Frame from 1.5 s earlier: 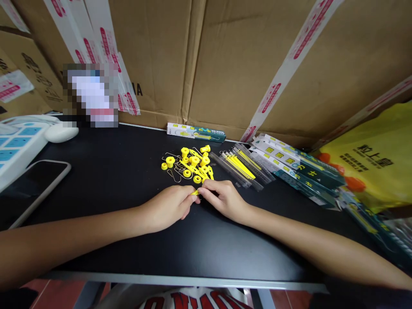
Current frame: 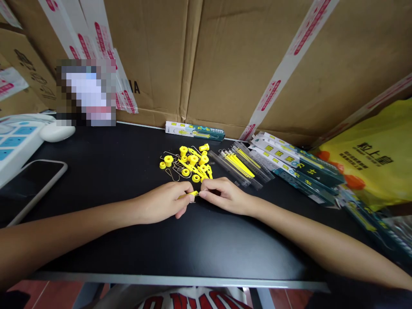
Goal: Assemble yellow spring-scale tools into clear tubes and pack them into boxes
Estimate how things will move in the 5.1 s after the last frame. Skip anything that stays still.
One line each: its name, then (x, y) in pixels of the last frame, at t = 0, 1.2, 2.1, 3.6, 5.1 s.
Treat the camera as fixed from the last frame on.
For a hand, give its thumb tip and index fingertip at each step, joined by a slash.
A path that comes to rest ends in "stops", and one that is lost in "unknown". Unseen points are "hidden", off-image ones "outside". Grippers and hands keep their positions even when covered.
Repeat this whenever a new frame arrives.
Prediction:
left hand: (196, 196)/(188, 206) (199, 200)/(191, 211) (196, 197)/(195, 203) (198, 199)/(194, 203) (200, 203)/(211, 176)
right hand: (199, 195)/(210, 201) (200, 198)/(213, 200) (197, 191)/(208, 201) (198, 194)/(211, 202) (200, 213)/(197, 195)

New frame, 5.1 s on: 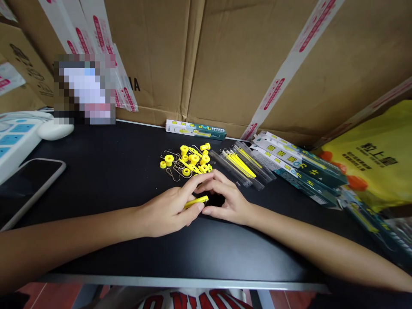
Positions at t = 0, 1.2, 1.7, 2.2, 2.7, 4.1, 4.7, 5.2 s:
yellow scale rod with spring: (196, 202) (201, 168) (189, 161) (189, 179) (185, 193) (173, 203) hidden hidden
yellow cap with metal hook: hidden (200, 190) (190, 187) (177, 199) (170, 209) (163, 213) (161, 216) (158, 219)
yellow scale hanger piece: hidden hidden hidden hidden (212, 172) (207, 177) (205, 181) (206, 184)
left hand: (202, 204)/(213, 176) (204, 181)/(200, 175) (193, 160)/(191, 153) (198, 176)/(198, 164) (201, 180)/(199, 180) (197, 179)/(191, 187) stops
right hand: (201, 214)/(198, 196) (196, 200)/(197, 202) (190, 206)/(190, 211) (211, 177)/(213, 181) (214, 174)/(211, 170) (208, 178)/(207, 177) (202, 184)/(209, 185) (202, 186)/(210, 187)

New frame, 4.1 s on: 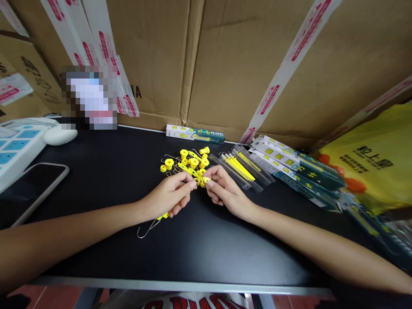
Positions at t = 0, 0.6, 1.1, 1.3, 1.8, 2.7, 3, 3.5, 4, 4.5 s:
yellow cap with metal hook: (163, 215) (162, 219) stops
yellow scale hanger piece: (206, 180) (205, 185) (205, 187) (205, 187) (203, 188) (204, 186) (204, 186) (204, 185) (205, 189) (205, 190)
right hand: (207, 181)/(206, 181) (201, 187)/(208, 188) (201, 189)/(209, 190) (201, 190)/(208, 191) (200, 191)/(208, 191) (197, 191)/(208, 189) (197, 190)/(208, 189) (198, 188)/(209, 188) (199, 189)/(209, 191) (198, 192)/(206, 193)

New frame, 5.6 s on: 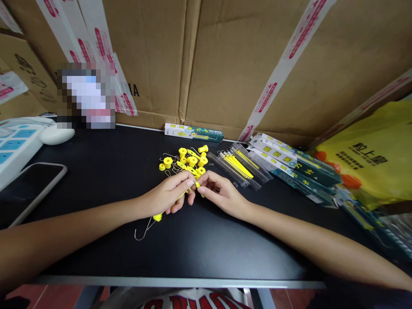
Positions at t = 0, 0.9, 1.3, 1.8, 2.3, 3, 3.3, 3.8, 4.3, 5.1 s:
yellow scale rod with spring: hidden hidden (158, 214) hidden hidden (175, 204) (175, 203) (175, 201) (172, 198) (165, 213)
yellow scale hanger piece: (198, 185) (199, 194) (201, 195) (204, 195) (203, 190) (205, 176) (204, 171) (205, 172) (205, 172) (211, 187)
clear plastic tube: (230, 170) (230, 170) (230, 170) (230, 170) (230, 170) (230, 170) (229, 169) (224, 163) (230, 156) (221, 183)
left hand: (195, 181)/(193, 190) (197, 190)/(189, 201) (196, 189)/(188, 201) (199, 191)/(190, 202) (197, 189)/(187, 204) (201, 185)/(200, 192) (201, 185)/(200, 189) (197, 182)/(196, 189) (195, 177)/(190, 185) (199, 185)/(194, 194)
right hand: (198, 189)/(198, 189) (199, 195)/(206, 199) (201, 195)/(209, 201) (201, 195)/(207, 201) (208, 186)/(212, 196) (228, 158)/(233, 161) (231, 165)/(238, 166) (228, 169)/(233, 168) (242, 156)/(241, 156) (238, 180)/(234, 175)

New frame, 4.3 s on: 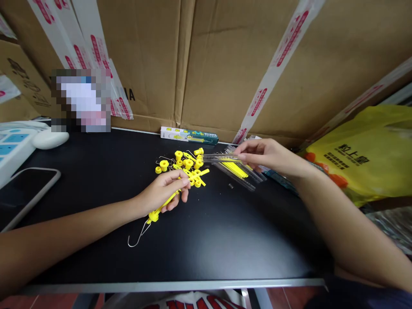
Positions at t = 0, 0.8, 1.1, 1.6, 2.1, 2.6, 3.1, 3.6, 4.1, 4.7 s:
yellow scale rod with spring: (168, 201) (161, 216) (175, 204) (171, 206) (189, 183) (199, 191) (206, 179) (212, 171) (211, 172) (217, 165)
yellow cap with metal hook: (153, 216) (151, 222) (152, 220) (157, 215) (170, 212) (183, 209) (192, 196) (200, 185) (199, 190) (203, 179)
yellow scale hanger piece: (200, 174) (207, 189) (208, 191) (212, 187) (215, 170) (233, 162) (243, 144) (251, 135) (235, 137) (243, 140)
clear plastic tube: (224, 159) (216, 185) (211, 188) (215, 186) (221, 165) (234, 161) (244, 143) (253, 133) (235, 137) (244, 139)
left hand: (190, 179)/(186, 188) (194, 188)/(190, 196) (186, 191)/(191, 187) (190, 200)/(199, 172) (192, 182)/(183, 195) (195, 199)/(198, 180) (194, 185)/(196, 177) (201, 190)/(205, 198) (200, 195)/(202, 205) (245, 301)/(273, 276)
right hand: (236, 158)/(235, 159) (232, 181)/(229, 177) (223, 189)/(221, 184) (225, 190)/(222, 183) (234, 159)/(231, 157) (198, 200)/(195, 189) (210, 174)/(208, 169) (219, 163)/(216, 159) (201, 187)/(201, 182) (205, 171)/(206, 169)

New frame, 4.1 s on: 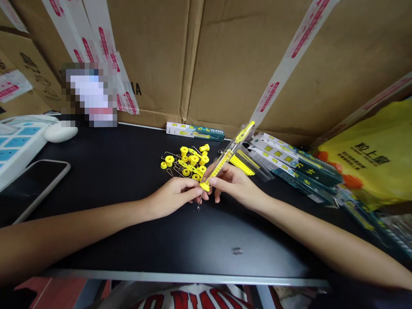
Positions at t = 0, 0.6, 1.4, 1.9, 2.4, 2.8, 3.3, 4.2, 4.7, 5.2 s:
yellow scale rod with spring: (218, 168) (223, 161) (230, 152) (224, 165) (224, 166) (222, 167) (224, 167) (222, 170) (222, 171) (214, 174)
yellow cap with metal hook: (205, 186) (209, 175) (216, 164) (209, 181) (209, 182) (209, 181) (209, 181) (207, 182) (204, 181) (219, 169)
yellow scale hanger piece: (245, 132) (252, 136) (266, 125) (255, 135) (258, 132) (252, 130) (260, 131) (261, 140) (269, 142) (259, 138)
clear plastic tube: (245, 132) (253, 134) (263, 128) (251, 137) (255, 135) (250, 134) (257, 135) (254, 144) (260, 148) (267, 133)
left hand: (206, 191)/(207, 201) (249, 297)/(279, 274) (219, 192)/(219, 187) (212, 183)/(210, 190) (210, 184)/(209, 193) (211, 185)/(211, 192) (212, 183)/(207, 196) (210, 176)/(206, 195) (204, 176)/(204, 190) (211, 184)/(213, 187)
right hand: (208, 183)/(207, 178) (212, 167)/(212, 165) (220, 158)/(219, 156) (213, 174)/(211, 172) (213, 179)/(213, 173) (216, 175)/(213, 176) (218, 175)/(213, 176) (213, 179)/(210, 179) (211, 181)/(209, 179) (225, 163)/(224, 162)

